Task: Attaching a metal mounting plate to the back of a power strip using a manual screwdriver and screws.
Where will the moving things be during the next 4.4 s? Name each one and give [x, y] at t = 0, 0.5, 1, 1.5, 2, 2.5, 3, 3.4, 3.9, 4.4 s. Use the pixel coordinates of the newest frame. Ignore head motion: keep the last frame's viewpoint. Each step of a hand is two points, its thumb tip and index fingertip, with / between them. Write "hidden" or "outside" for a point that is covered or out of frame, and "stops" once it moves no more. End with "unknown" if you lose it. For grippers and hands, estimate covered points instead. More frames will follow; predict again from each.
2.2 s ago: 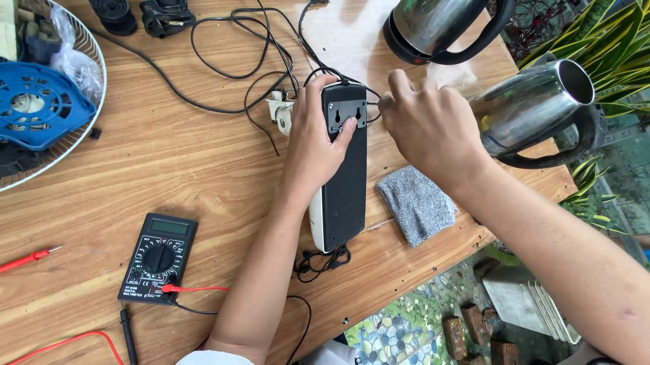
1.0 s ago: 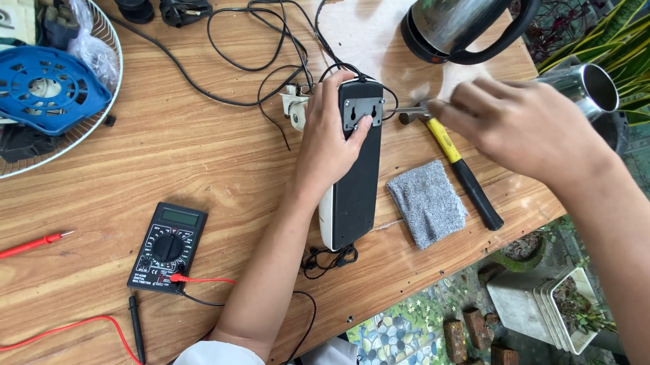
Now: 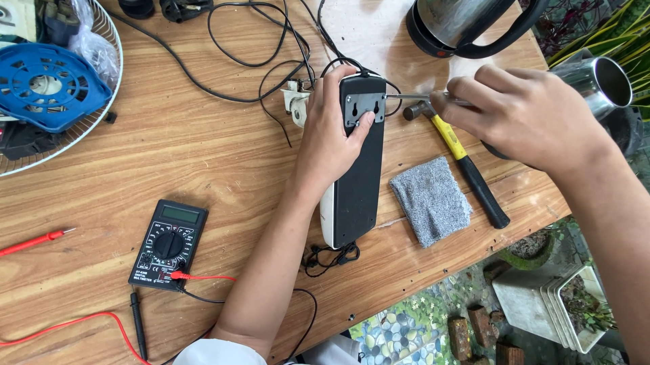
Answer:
right hand: [460, 97]/[445, 99] [432, 115]/[457, 83] [438, 86]/[454, 100] [434, 72]/[457, 109] [426, 86]/[454, 118] [424, 91]/[448, 121] [435, 105]/[446, 108] [423, 77]/[445, 104] [441, 95]/[439, 103] [438, 116]/[443, 78]

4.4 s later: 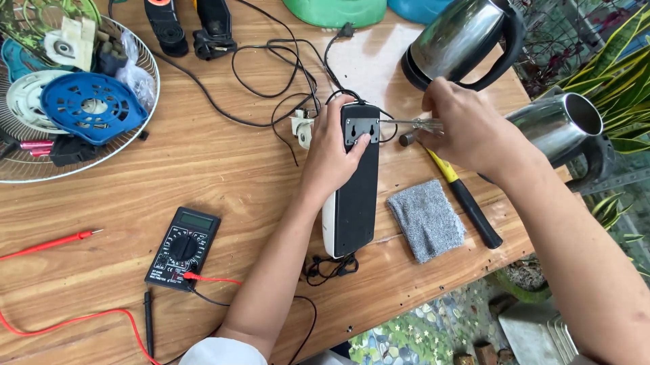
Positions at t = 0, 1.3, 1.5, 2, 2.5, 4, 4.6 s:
right hand: [423, 141]/[426, 109] [416, 114]/[439, 139] [407, 149]/[423, 118] [415, 129]/[427, 122] [418, 142]/[423, 122] [422, 116]/[437, 137] [423, 135]/[438, 128]

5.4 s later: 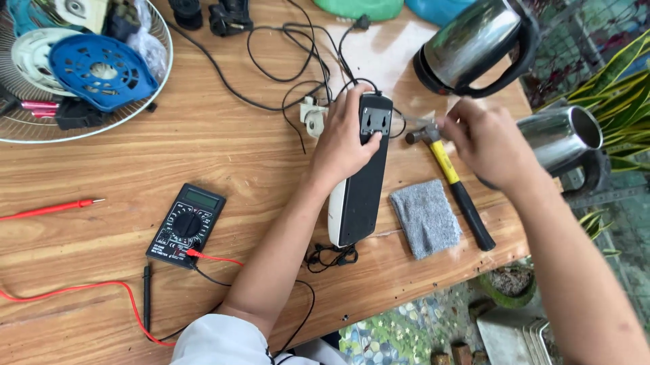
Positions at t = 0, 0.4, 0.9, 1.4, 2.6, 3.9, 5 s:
clear-handled screwdriver: [430, 123] [429, 137] [421, 142] stops
left hand: [379, 134]/[370, 91] [375, 146]/[369, 91] stops
right hand: [440, 118]/[446, 130] [435, 148]/[438, 139] [429, 151]/[431, 142] [429, 151]/[432, 138] [428, 155]/[454, 131] [426, 157]/[461, 150] [428, 158]/[453, 145]

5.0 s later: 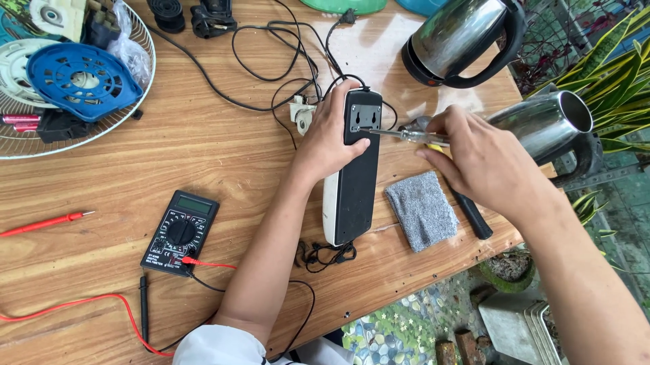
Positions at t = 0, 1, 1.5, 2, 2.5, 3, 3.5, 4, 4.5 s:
clear-handled screwdriver: [409, 136] [399, 143] [407, 127] [403, 131] [405, 135] [391, 132] [393, 129] [383, 128] [398, 131]
left hand: [365, 143]/[359, 88] [367, 142]/[361, 88] [370, 141]/[363, 87] [371, 141]/[362, 86] [369, 142]/[362, 87] [371, 142]/[363, 86] [373, 138]/[365, 83] [372, 137]/[366, 82] [391, 127]/[381, 125]
right hand: [420, 153]/[444, 137] [406, 149]/[422, 150] [407, 127]/[417, 130] [404, 130]/[406, 126] [408, 124]/[423, 154] [391, 129]/[416, 156] [372, 137]/[391, 120] [378, 123]/[414, 125] [380, 122]/[422, 123]

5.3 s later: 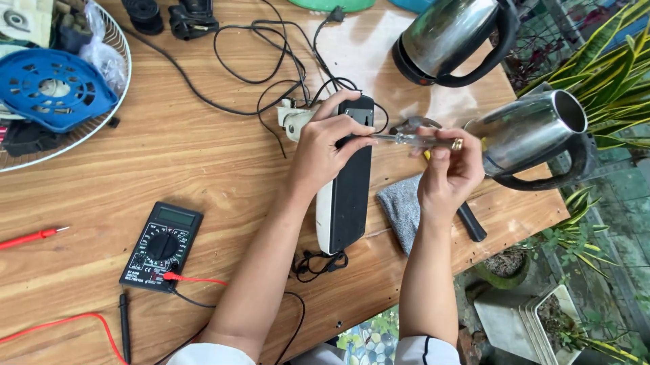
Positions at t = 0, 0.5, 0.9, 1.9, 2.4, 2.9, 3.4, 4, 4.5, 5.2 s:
right hand: [441, 144]/[443, 130] [426, 155]/[440, 126] [426, 143]/[433, 140] [435, 128]/[446, 118] [429, 133]/[438, 127] [427, 134]/[433, 129] [428, 129]/[434, 128] [433, 138]/[442, 120] [428, 132]/[433, 112] [430, 136]/[432, 117]

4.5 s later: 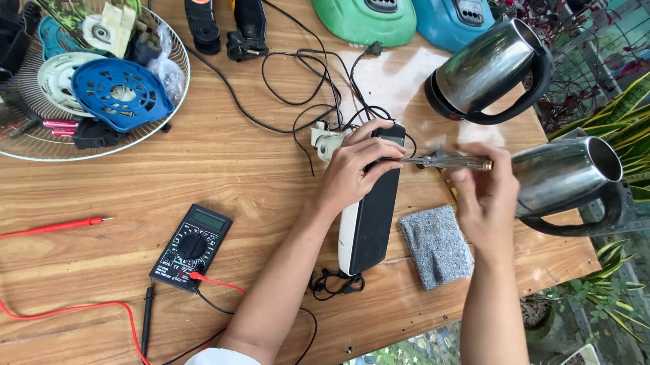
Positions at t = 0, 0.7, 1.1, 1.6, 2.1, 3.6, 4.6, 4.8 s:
right hand: [458, 164]/[464, 146] [460, 169]/[463, 151] [447, 169]/[458, 148] [442, 170]/[454, 146] [443, 162]/[460, 152] [450, 165]/[459, 168] [454, 174]/[455, 164] [453, 164]/[465, 168]

